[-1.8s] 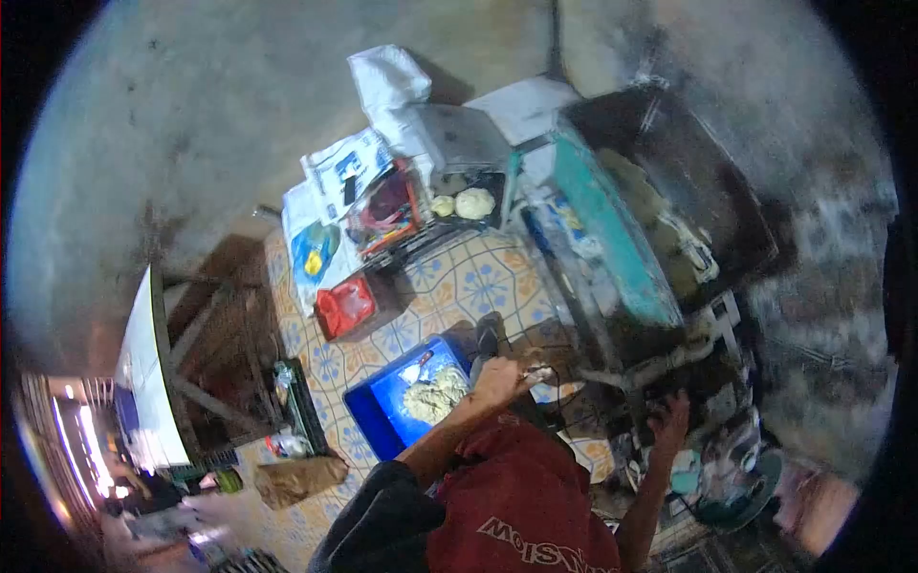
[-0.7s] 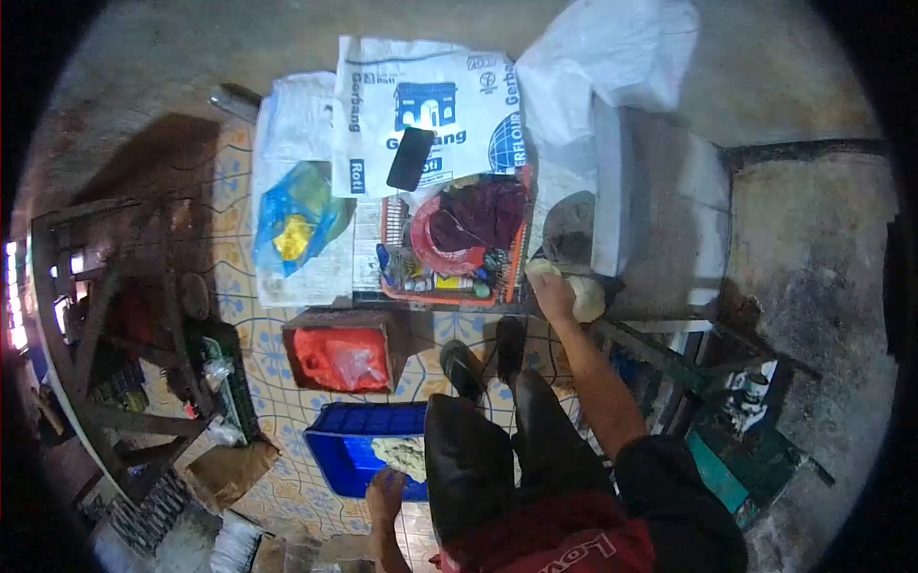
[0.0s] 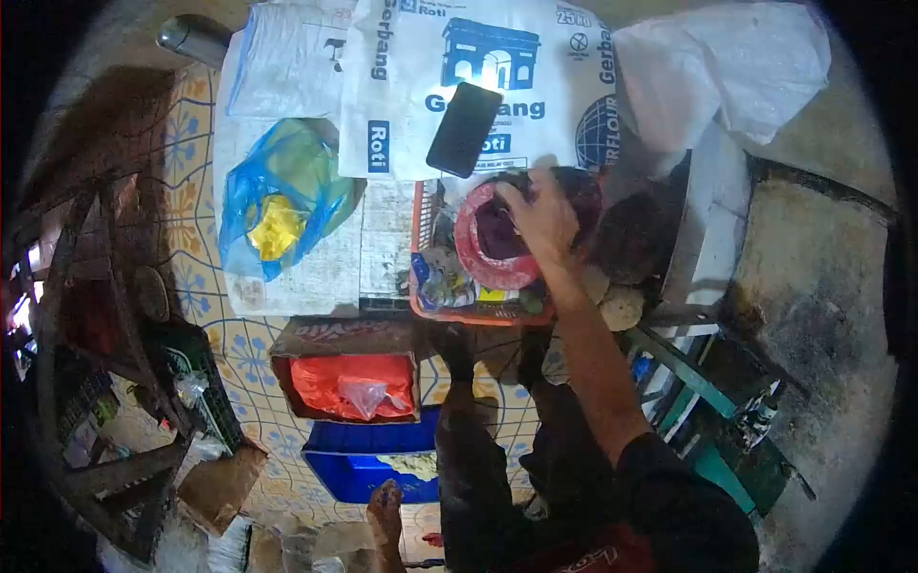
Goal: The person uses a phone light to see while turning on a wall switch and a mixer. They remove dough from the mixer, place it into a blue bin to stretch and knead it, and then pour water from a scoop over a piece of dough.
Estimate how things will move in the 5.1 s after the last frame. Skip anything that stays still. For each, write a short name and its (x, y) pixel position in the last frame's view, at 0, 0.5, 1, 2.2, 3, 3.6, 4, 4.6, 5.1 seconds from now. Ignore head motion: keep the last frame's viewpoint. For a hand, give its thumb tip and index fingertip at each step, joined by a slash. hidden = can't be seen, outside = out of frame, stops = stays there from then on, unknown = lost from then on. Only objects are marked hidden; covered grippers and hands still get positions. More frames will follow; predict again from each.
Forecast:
black smartphone: (463, 129) (463, 117) (479, 139) outside outside outside outside outside outside
left hand: (393, 488)/(394, 484) (404, 502)/(399, 502) (409, 503)/(407, 500) (597, 525)/(587, 522) (580, 560)/(582, 548) outside/(551, 570) outside/(548, 567) (553, 570)/(551, 562) outside
right hand: (505, 187)/(534, 175) (422, 151)/(501, 121) (448, 172)/(527, 137) outside outside outside outside outside outside

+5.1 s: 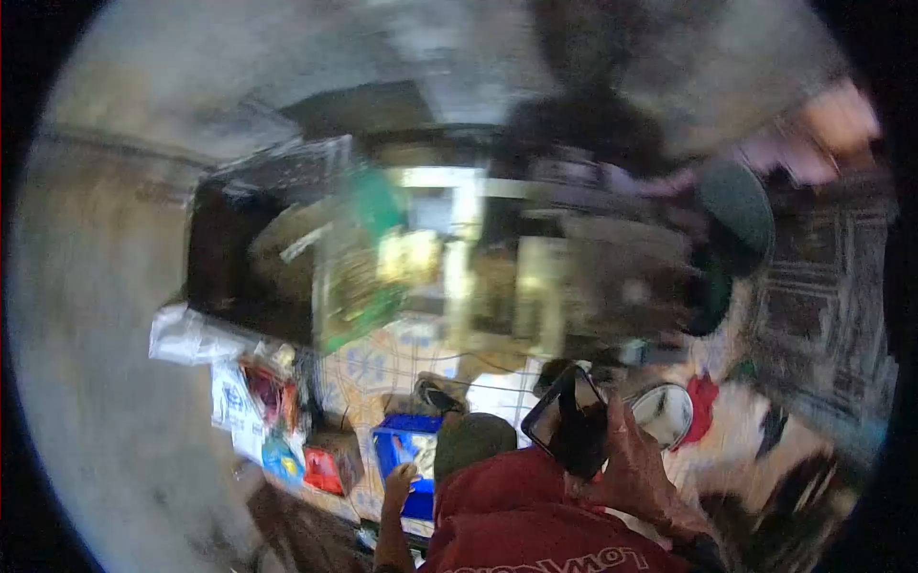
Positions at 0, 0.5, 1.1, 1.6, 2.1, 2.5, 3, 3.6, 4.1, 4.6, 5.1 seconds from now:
black smartphone: (569, 420) (253, 426) (235, 393) (242, 388) stops
left hand: (412, 469)/(413, 467) (346, 506)/(351, 506) (347, 472)/(357, 468) (323, 465)/(331, 464) (254, 449)/(259, 447) (225, 350)/(202, 353) (278, 320)/(250, 327) (342, 371)/(328, 367) (405, 448)/(403, 440) (414, 466)/(413, 465) (378, 473)/(381, 468)
right hand: (568, 477)/(606, 398) (246, 453)/(226, 413) (237, 404)/(223, 389) (235, 394)/(236, 390) (238, 386)/(242, 380) (371, 421)/(380, 411) unknown

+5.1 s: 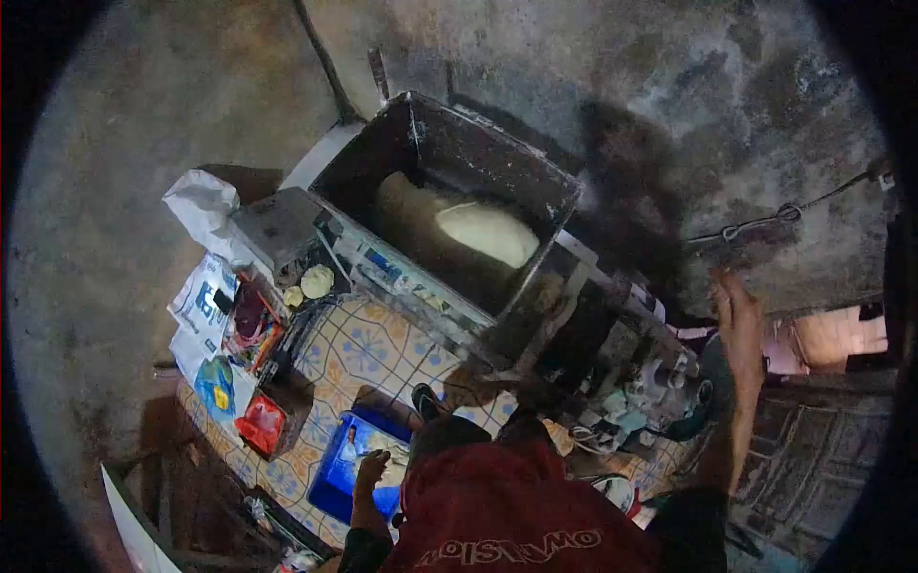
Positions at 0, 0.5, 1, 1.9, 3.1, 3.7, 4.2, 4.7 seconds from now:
left hand: (387, 455)/(383, 452) (309, 411)/(310, 406) (273, 348)/(277, 340) (337, 401)/(346, 393) (372, 478)/(367, 475) (363, 476)/(375, 475) (355, 479)/(353, 474) (322, 499)/(334, 493)
right hand: (724, 294)/(717, 281) (514, 452)/(517, 446) (456, 417)/(462, 417) (338, 473)/(340, 476) (341, 492)/(337, 492) (366, 472)/(364, 466) (341, 466)/(338, 467) (317, 497)/(322, 509)

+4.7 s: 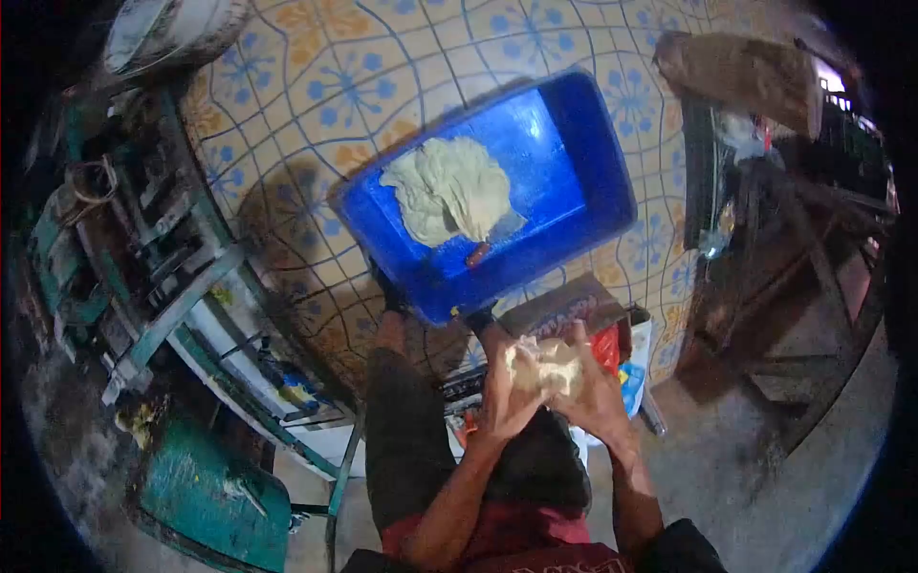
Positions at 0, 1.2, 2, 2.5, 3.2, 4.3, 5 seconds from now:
large mass of dough: (446, 189) (446, 189) (446, 189) (446, 189) (446, 189) (446, 181) (429, 208)
scraper with red handle: (495, 239) (495, 239) (495, 239) (495, 239) (495, 239) (495, 239) (465, 255)
torn piece of dough: (545, 368) outside hidden hidden hidden hidden hidden
left hand: (544, 377)/(518, 345) outside outside outside outside/(351, 567) (458, 220)/(469, 226) (417, 219)/(426, 216)
right hand: (543, 393)/(588, 328) outside unknown

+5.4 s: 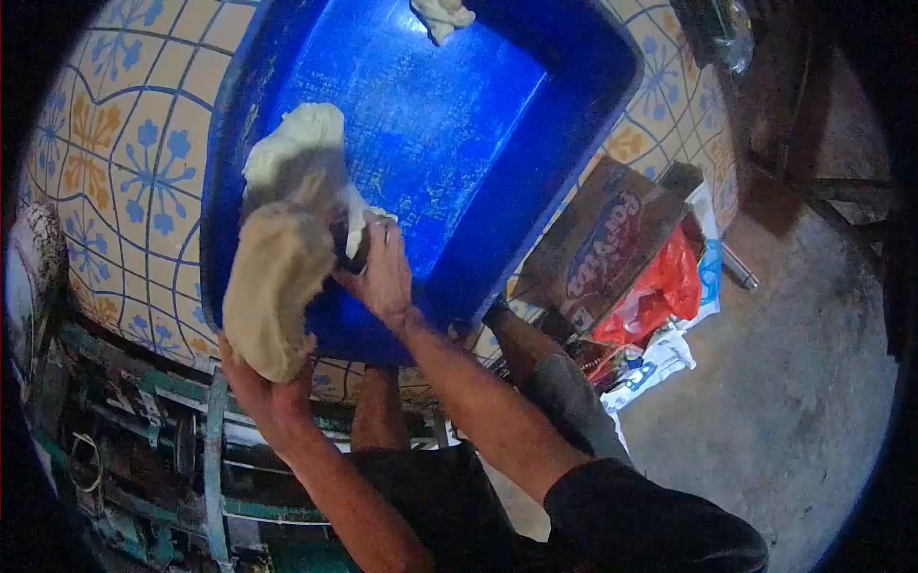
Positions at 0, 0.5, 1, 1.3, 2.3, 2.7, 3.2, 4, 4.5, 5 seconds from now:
large mass of dough: (291, 229) (286, 200) (333, 204) (330, 218) (334, 219) (332, 201) stops
scraper with red handle: (347, 244) (436, 283) (501, 86) stops
torn piece of dough: hidden hidden hidden hidden (524, 416) outside hidden hidden hidden hidden
left hand: (230, 324)/(252, 298) (199, 258)/(213, 234) (465, 376)/(432, 345) (508, 539)/(391, 517) (447, 385)/(450, 387) outside outside outside outside (380, 373)/(358, 352)
right hand: (339, 277)/(372, 217) (458, 326)/(465, 313) (355, 278)/(382, 237) (447, 322)/(436, 319) (571, 445)/(570, 399) unknown

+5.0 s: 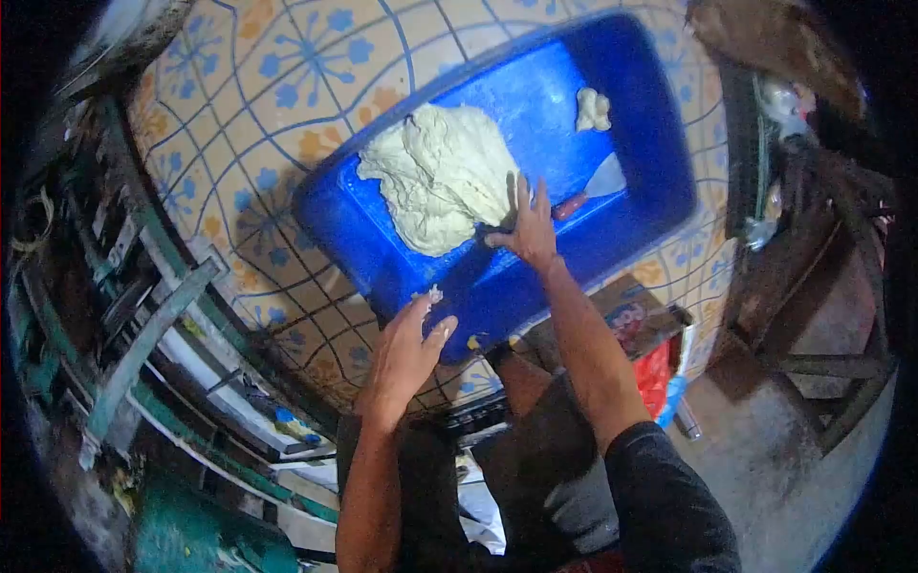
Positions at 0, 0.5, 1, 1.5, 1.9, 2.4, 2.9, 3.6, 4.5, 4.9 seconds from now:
large mass of dough: (438, 175) (453, 186) (430, 197) (445, 222) (468, 232) (436, 236) (468, 263) (529, 287) (469, 269) (475, 288)
left hand: (449, 323)/(434, 298) (444, 210)/(481, 221) (487, 298)/(457, 279) (421, 262)/(433, 272) (490, 268)/(508, 265) (525, 357)/(485, 333) (395, 360)/(370, 347) (565, 344)/(563, 347) (550, 341)/(490, 309) (514, 359)/(515, 366)
right hand: (495, 234)/(521, 177) (523, 289)/(526, 240) (462, 264)/(473, 239) (505, 307)/(492, 289) (518, 360)/(528, 319) (459, 312)/(467, 297) (510, 363)/(515, 338) (559, 419)/(571, 377) (514, 449)/(537, 421) (526, 459)/(551, 423)

